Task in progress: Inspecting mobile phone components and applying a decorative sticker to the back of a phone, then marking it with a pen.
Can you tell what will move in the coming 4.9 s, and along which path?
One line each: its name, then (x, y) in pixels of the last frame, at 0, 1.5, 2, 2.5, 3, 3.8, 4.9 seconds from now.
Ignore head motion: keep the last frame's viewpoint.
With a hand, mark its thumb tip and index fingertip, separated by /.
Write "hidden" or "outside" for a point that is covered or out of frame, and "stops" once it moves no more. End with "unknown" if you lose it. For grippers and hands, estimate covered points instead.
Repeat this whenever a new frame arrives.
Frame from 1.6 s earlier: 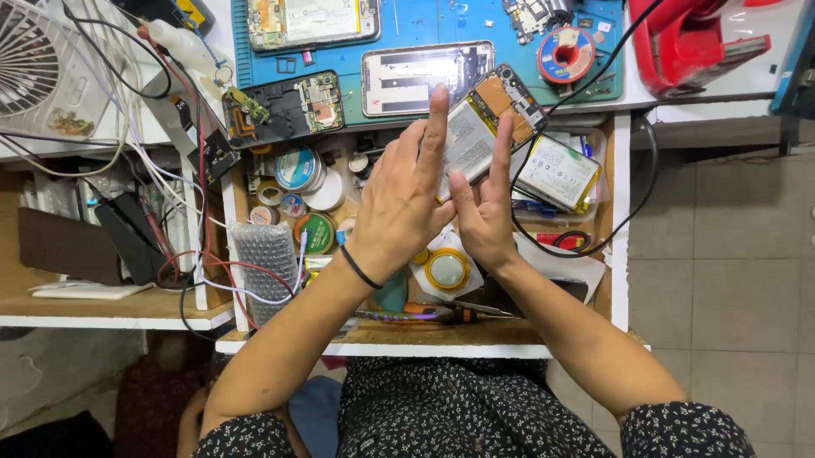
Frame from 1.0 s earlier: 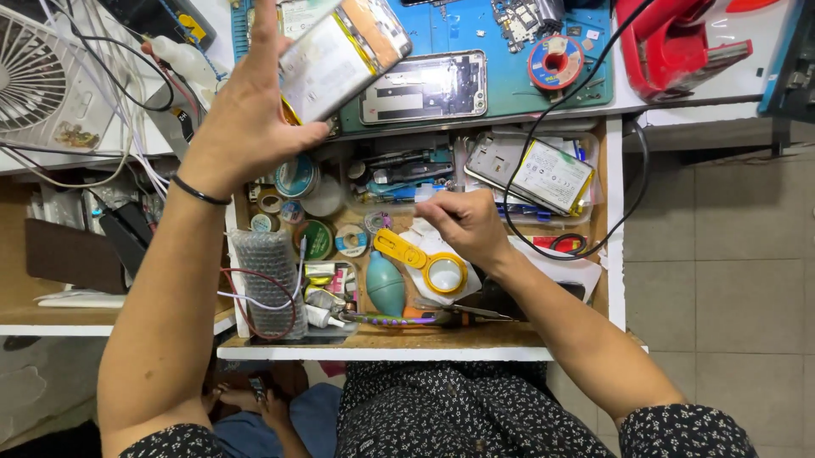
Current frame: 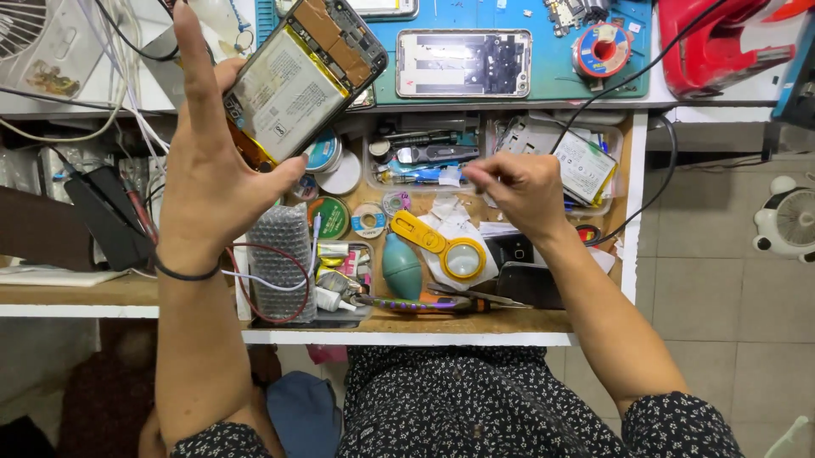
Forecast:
opened phone with exposed battery and copper shield: (298, 84) (474, 64) (475, 66) (478, 66) (434, 3) outside outside
white and silver phone back cover: (463, 64) hidden hidden hidden (437, 40) (398, 14) hidden
left hand: (302, 147)/(182, 34) (425, 97)/(492, 0) (446, 108)/outside (446, 108)/outside (406, 64)/outside (367, 33)/outside (345, 33)/outside
right hand: (463, 172)/(471, 183) (449, 206)/(450, 204) (451, 204)/(452, 204) (452, 200)/(453, 202) stops

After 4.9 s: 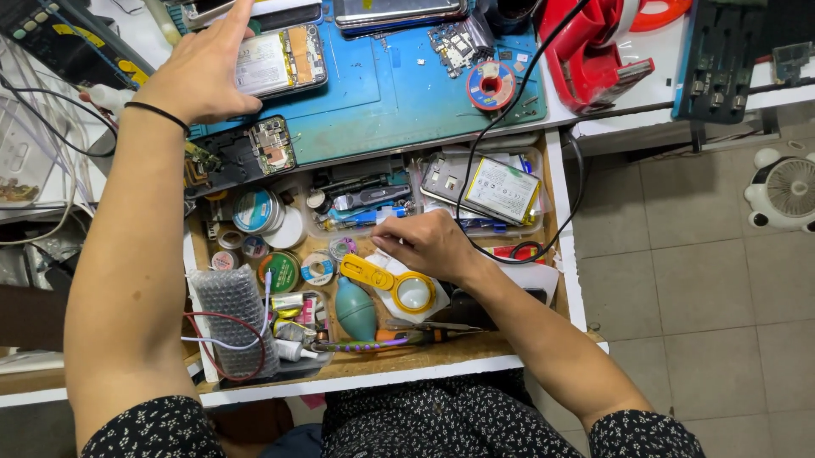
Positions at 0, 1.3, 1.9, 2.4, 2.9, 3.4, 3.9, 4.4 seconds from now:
opened phone with exposed battery and copper shield: (269, 64) (338, 75) (390, 119) (389, 118) (387, 119) (386, 119) (397, 117) (400, 117)
left hand: (254, 105)/(258, 4) (319, 127)/outside (372, 161)/(408, 54) (377, 169)/(402, 50) (368, 159)/(399, 49) (365, 155)/(401, 46) (389, 154)/(422, 49) (380, 149)/(429, 46)

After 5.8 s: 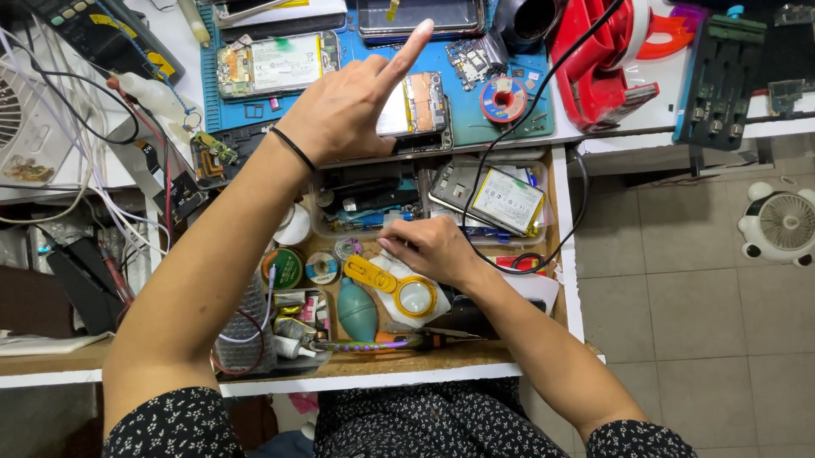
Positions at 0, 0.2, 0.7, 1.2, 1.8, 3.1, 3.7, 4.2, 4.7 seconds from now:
opened phone with exposed battery and copper shield: (401, 107) (393, 84) (387, 76) (391, 99) (406, 125) stops
left hand: (385, 142)/(427, 30) (382, 127)/(410, 4) (379, 116)/(392, 0) (377, 134)/(410, 16) (396, 157)/(435, 54) (387, 171)/(385, 105) (392, 164)/(427, 62) (387, 164)/(420, 55) (387, 165)/(420, 54)
right hand: (381, 242)/(385, 242) (382, 241)/(384, 241) (400, 222)/(379, 206) (389, 231)/(370, 205) (382, 240)/(372, 228) stops

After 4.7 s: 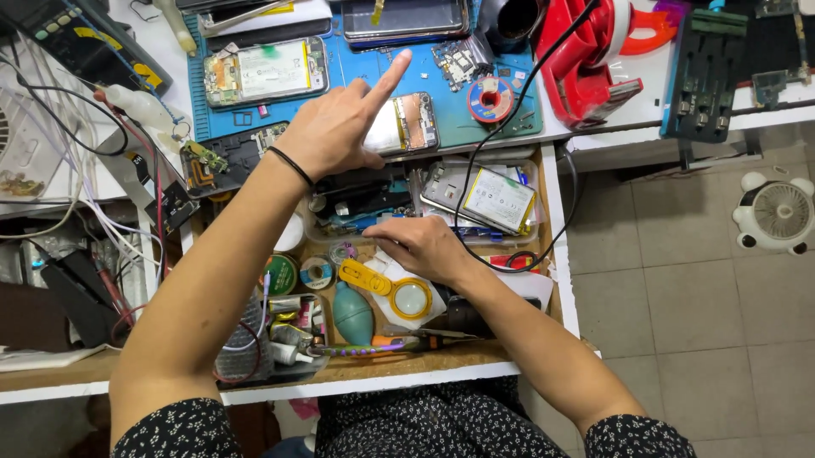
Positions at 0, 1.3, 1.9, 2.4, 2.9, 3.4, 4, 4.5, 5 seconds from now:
opened phone with exposed battery and copper shield: (391, 125) (385, 108) (388, 172) (373, 217) (388, 210) (355, 182) (303, 71) (380, 87) (399, 163)
left hand: (378, 169)/(405, 57) (373, 147)/(400, 27) (399, 209)/(370, 91) (297, 204)/(340, 193) (348, 215)/(406, 210) (322, 191)/(377, 175) (307, 107)/(302, 59) (355, 122)/(371, 71) (395, 194)/(398, 176)
right hand: (375, 243)/(366, 233) (376, 243)/(366, 235) (407, 207)/(375, 224) (404, 197)/(373, 215) (418, 189)/(404, 217) (434, 177)/(414, 200) (419, 188)/(407, 208) (415, 191)/(406, 208) (418, 192)/(403, 172)

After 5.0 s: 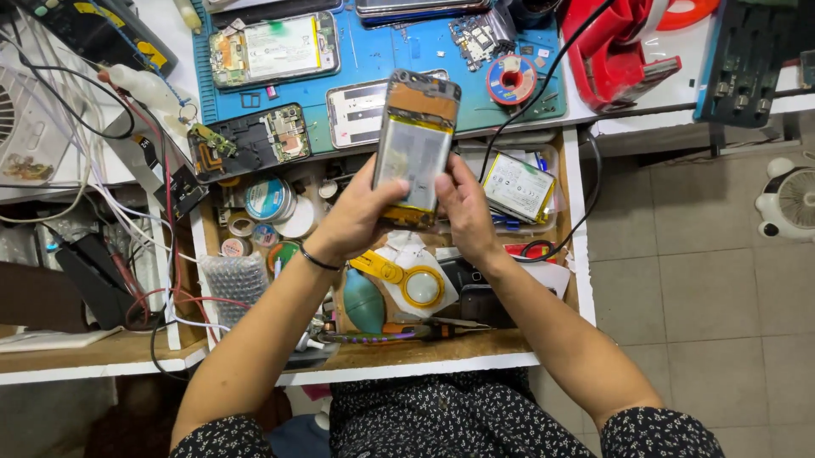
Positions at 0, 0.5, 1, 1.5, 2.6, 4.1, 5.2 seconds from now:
opened phone with exposed battery and copper shield: (415, 149) (423, 160) (422, 162) (427, 160) (318, 188) (330, 171) (325, 183)
teal circuit board holder: (744, 61) (744, 61) (744, 61) (744, 61) (744, 66) (690, 195) (664, 219)
white-edged wooden drawer with black money bag: hidden hidden hidden hidden hidden (786, 165) (756, 216)
left hand: (411, 182)/(414, 162) (404, 176)/(415, 144) (395, 178)/(416, 148) (403, 169)/(424, 139) (299, 202)/(314, 176) (338, 231)/(306, 188) (306, 198)/(316, 170)
right hand: (435, 180)/(418, 158) (424, 176)/(425, 175) (438, 167)/(423, 185) (444, 164)/(430, 183) (702, 121)/outside (728, 222)/(746, 202) (671, 253)/(649, 197)

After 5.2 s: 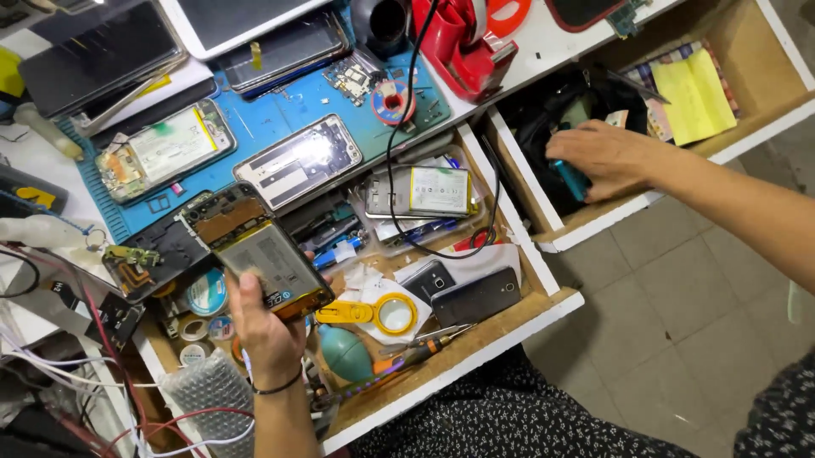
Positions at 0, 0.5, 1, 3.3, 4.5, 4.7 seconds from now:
opened phone with exposed battery and copper shield: (259, 254) (260, 251) (255, 254) (203, 254) (288, 272) (288, 272)
teal circuit board holder: (570, 172) (567, 46) (511, 26) stops
yellow sticker sheet: (693, 97) (693, 97) (693, 97) hidden (307, 209) (311, 240)
left hand: (244, 275)/(246, 247) (243, 274)/(247, 243) (234, 281)/(230, 243) (213, 274)/(201, 238) (315, 245)/(250, 200) (430, 273)/(333, 199)
right hand: (590, 197)/(553, 158) (602, 66)/(553, 30) unknown

